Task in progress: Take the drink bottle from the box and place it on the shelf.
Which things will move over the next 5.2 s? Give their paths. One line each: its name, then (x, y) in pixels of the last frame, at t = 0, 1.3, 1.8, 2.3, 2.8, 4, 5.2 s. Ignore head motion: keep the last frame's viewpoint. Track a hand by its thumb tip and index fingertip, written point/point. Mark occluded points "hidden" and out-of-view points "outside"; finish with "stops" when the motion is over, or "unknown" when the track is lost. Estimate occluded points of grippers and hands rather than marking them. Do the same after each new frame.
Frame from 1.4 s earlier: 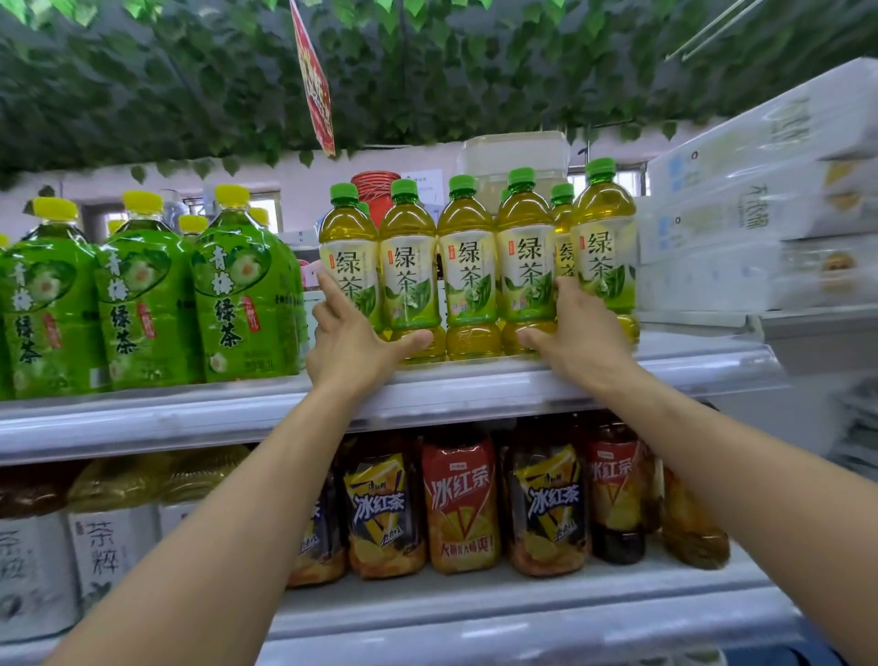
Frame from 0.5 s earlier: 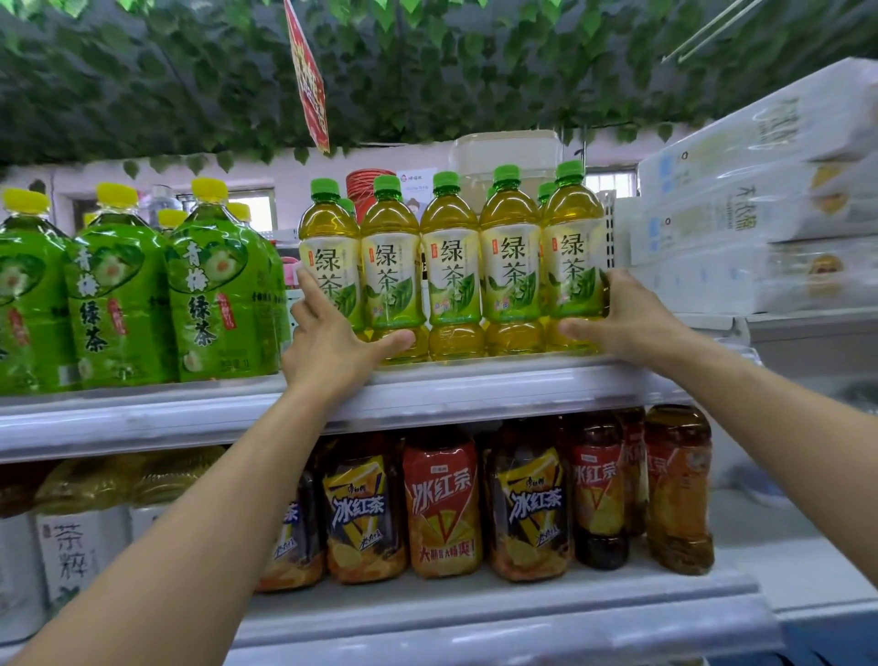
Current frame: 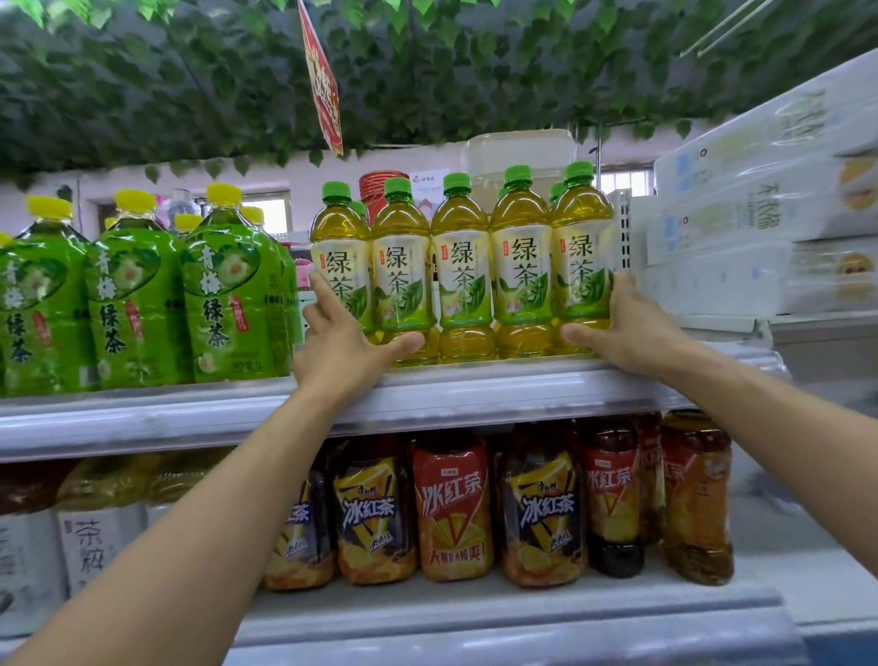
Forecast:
plum green tea bottle with yellow cap: (236, 288) (236, 288) (225, 290) (220, 290) (217, 287) (175, 287) (175, 287)
left hand: (424, 335)/(311, 263) (134, 358)/(78, 292) (125, 359)/(78, 271) (147, 354)/(68, 270) (141, 357)/(73, 275) outside outside
right hand: (559, 329)/(600, 291) (186, 334)/(259, 280) (202, 338)/(238, 324) (198, 343)/(242, 322) (199, 340)/(245, 328) outside outside

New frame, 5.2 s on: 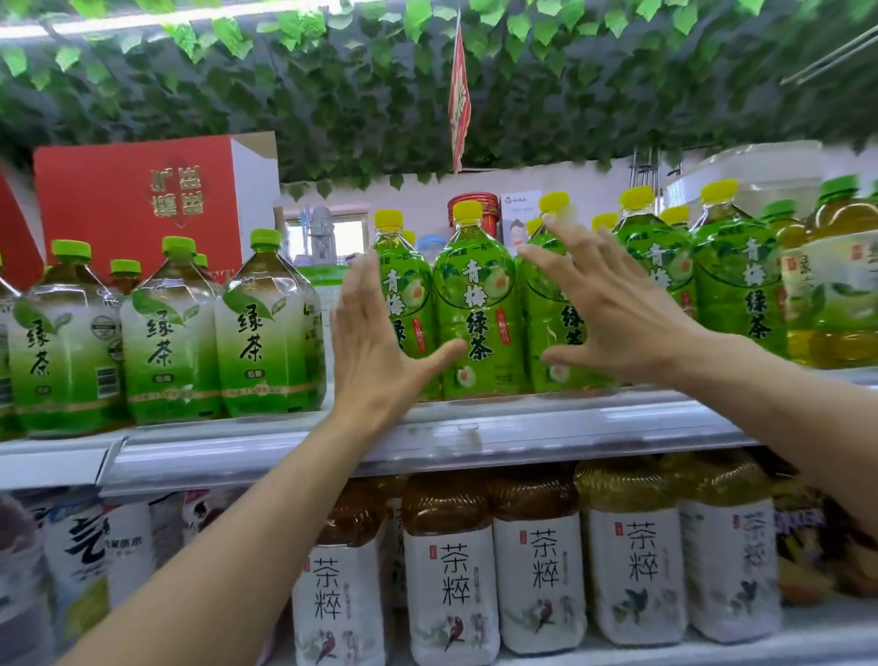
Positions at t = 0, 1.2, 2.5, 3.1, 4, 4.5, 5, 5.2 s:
left hand: (468, 342)/(370, 250) (529, 355)/(464, 245) (676, 367)/(654, 240) (669, 364)/(655, 249) (566, 365)/(551, 264) (446, 359)/(340, 273) (442, 363)/(347, 281) (442, 364)/(346, 281)
right hand: (538, 364)/(517, 243) (614, 372)/(588, 243) (712, 336)/(741, 295) (708, 336)/(754, 289) (569, 377)/(559, 276) (478, 383)/(464, 293) stops

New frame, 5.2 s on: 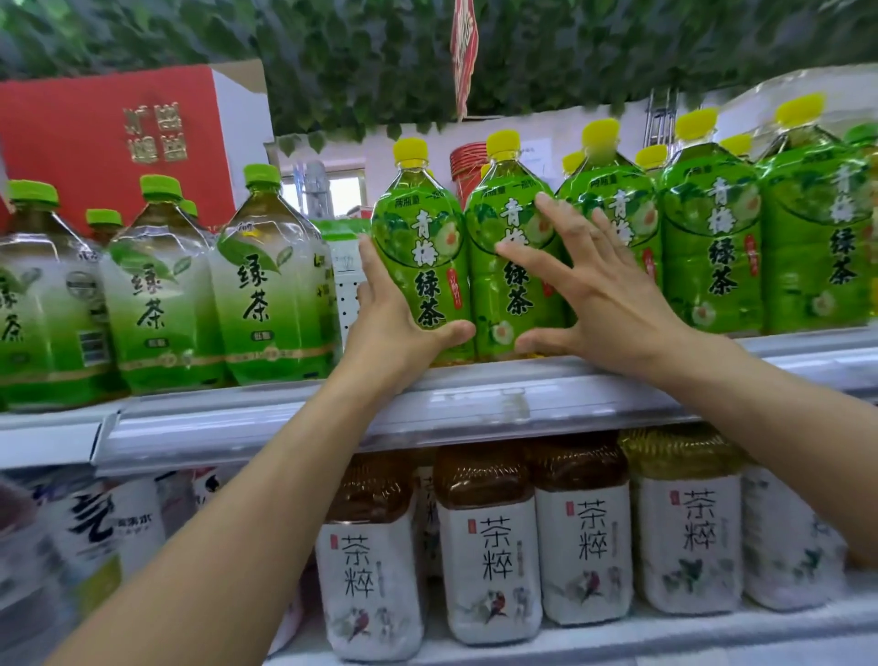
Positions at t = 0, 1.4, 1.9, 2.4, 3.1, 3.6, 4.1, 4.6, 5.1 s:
left hand: (477, 320)/(361, 224) (35, 415)/(9, 323) outside outside outside outside outside outside outside
right hand: (513, 341)/(502, 239) (238, 326)/(321, 267) (137, 337)/(174, 250) outside outside outside outside outside outside

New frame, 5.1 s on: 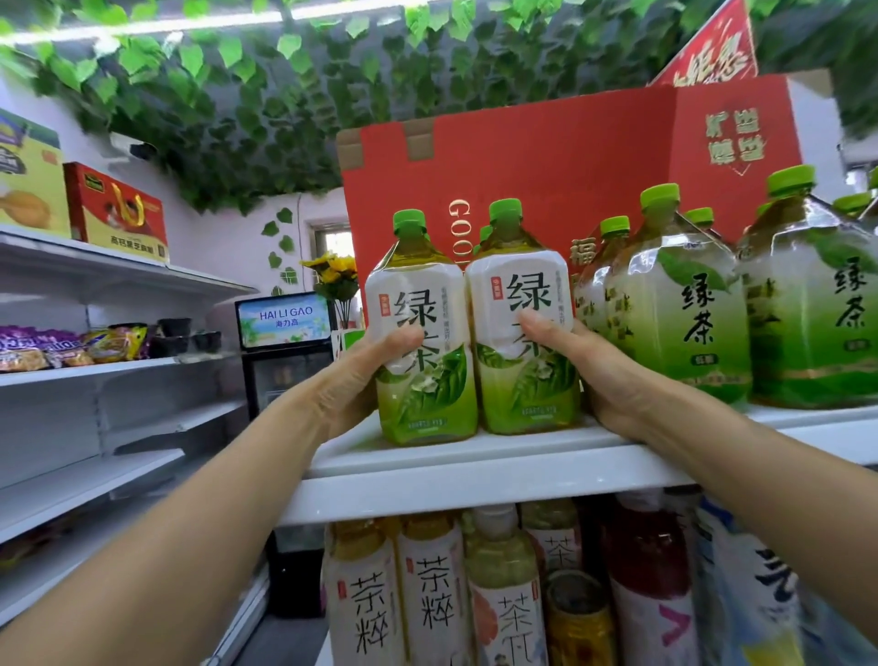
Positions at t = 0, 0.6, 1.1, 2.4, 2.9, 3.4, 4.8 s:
large green tea bottle with gradient label: (678, 302) (678, 302) (678, 302) (686, 304) (671, 305) (662, 306) (658, 306)
large green tea bottle with gradient label: (812, 291) (812, 291) (812, 291) (782, 293) stops
large green tea bottle with gradient label: outside outside outside outside outside (865, 283) outside
left hand: (435, 349)/(441, 327) (470, 339)/(422, 318) (716, 347)/(618, 259) (748, 287)/(631, 283) (748, 348)/(592, 288) (760, 354)/(603, 296) outside/(802, 220)
right hand: (516, 325)/(512, 317) (523, 308)/(531, 283) (714, 363)/(719, 296) (823, 334)/(845, 271) outside outside outside

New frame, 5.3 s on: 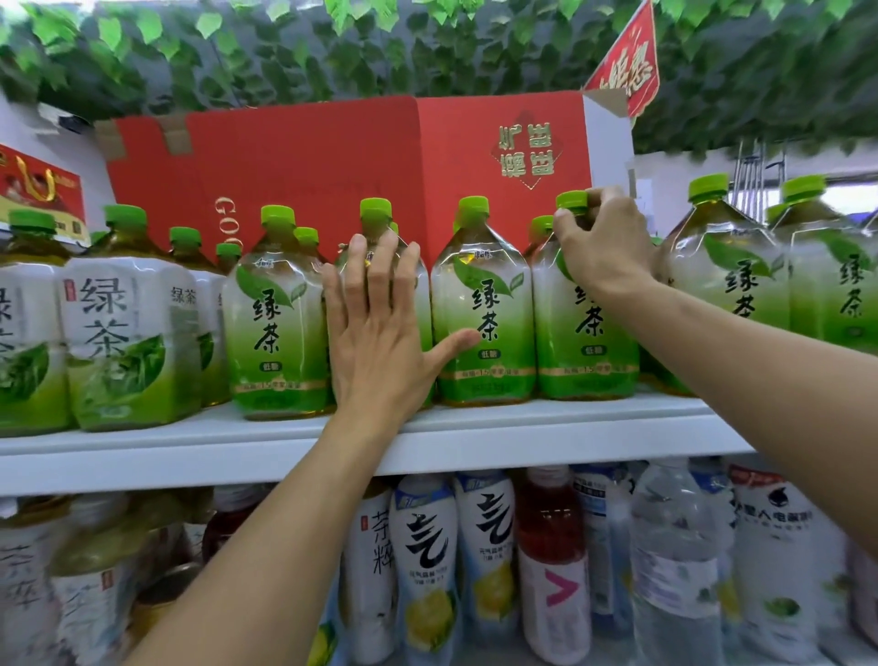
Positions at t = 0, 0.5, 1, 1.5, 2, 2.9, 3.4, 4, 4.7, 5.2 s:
large green tea bottle with gradient label: (720, 288) (720, 288) (720, 288) (720, 288) (712, 290) (700, 291) (693, 292) (691, 292) (683, 291) (683, 291)
large green tea bottle with gradient label: (820, 282) (820, 282) (820, 282) (820, 282) (820, 282) (831, 283) (810, 287) (780, 287) stops
large green tea bottle with gradient label: outside outside outside outside outside outside outside outside outside (842, 283)
left hand: (478, 326)/(402, 247) (437, 402)/(403, 246) (435, 402)/(399, 253) (575, 361)/(511, 231) (639, 351)/(605, 227) (639, 346)/(603, 227) (734, 348)/(697, 214) (733, 347)/(696, 215) (828, 324)/(781, 202) (817, 328)/(776, 202)
right hand: (559, 203)/(579, 195) (433, 194)/(471, 171) (447, 222)/(485, 193) (626, 217)/(651, 149) (695, 343)/(668, 208) (758, 332)/(730, 204) (855, 367)/(826, 206) (804, 358)/(793, 214) outside outside/(848, 273)

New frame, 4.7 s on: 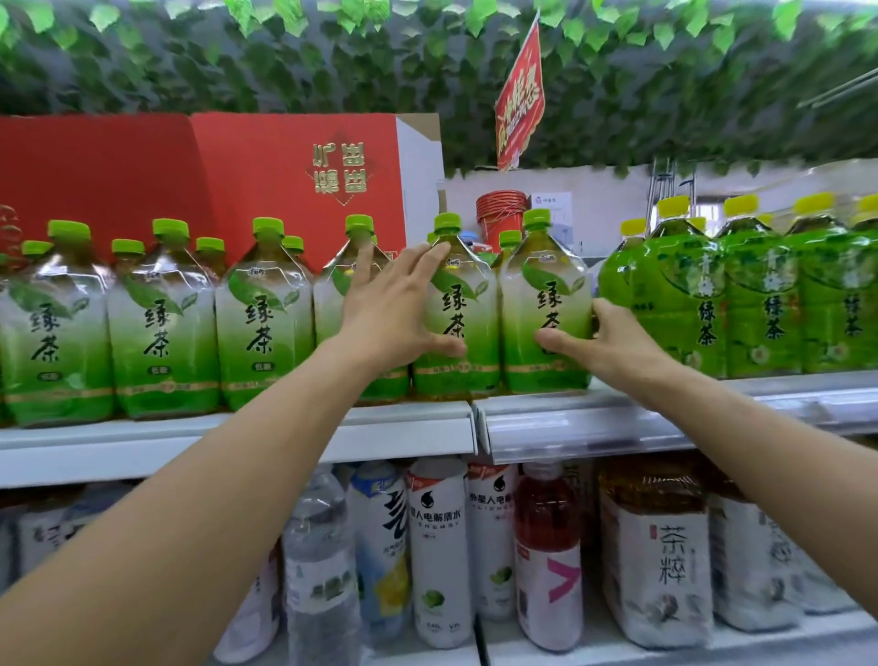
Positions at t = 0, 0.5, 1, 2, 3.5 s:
left hand: (473, 344)/(443, 233) (468, 348)/(440, 233) (474, 349)/(439, 237) (364, 389)/(324, 280) (179, 400)/(162, 303)
right hand: (536, 337)/(553, 322) (609, 255)/(547, 296) (510, 319)/(549, 288) (444, 361)/(472, 263) (263, 393)/(254, 311)

